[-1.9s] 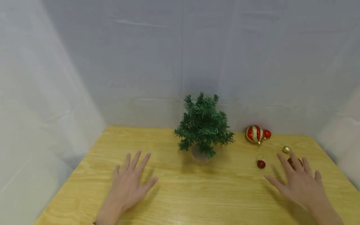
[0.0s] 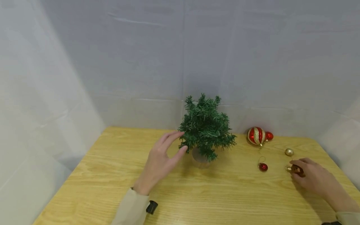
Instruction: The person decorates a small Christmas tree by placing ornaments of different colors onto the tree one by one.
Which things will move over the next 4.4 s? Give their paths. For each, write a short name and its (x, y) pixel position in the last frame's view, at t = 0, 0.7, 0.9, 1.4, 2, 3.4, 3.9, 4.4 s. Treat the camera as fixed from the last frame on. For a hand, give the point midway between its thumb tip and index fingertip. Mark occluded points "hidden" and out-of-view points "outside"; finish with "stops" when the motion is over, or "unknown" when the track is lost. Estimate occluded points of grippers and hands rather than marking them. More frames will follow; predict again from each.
shiny copper ball ornament: (297, 169) (293, 161) (290, 160) (279, 155) (268, 153) (248, 149) (240, 147) (236, 147)
left hand: (181, 140) (187, 140) (187, 140) (187, 139) (186, 140) (188, 142) (189, 142) (204, 147)
right hand: (282, 167) (279, 161) (272, 157) (263, 153) (255, 153) (237, 149) (231, 146) (225, 147)

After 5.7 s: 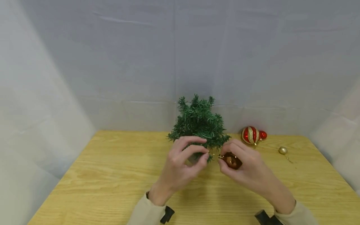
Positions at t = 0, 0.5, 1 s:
shiny copper ball ornament: (232, 160) (230, 161) (205, 161)
right hand: (214, 158) (208, 157) (211, 151)

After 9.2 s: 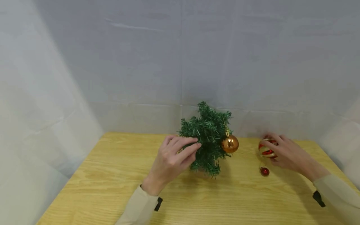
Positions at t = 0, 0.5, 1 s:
large red and gold striped ornament: (268, 148) (273, 149) (275, 151)

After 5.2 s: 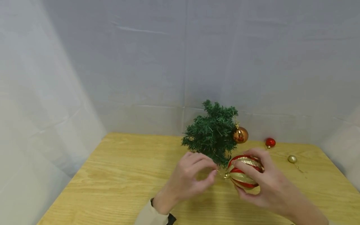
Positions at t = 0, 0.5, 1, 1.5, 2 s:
large red and gold striped ornament: (245, 172) (240, 173) (239, 171) (238, 172) (224, 182)
right hand: (229, 173) (219, 172) (216, 168) stops

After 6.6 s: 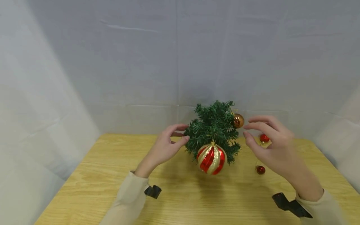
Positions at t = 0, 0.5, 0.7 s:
right hand: (238, 132) (265, 133) (272, 136)

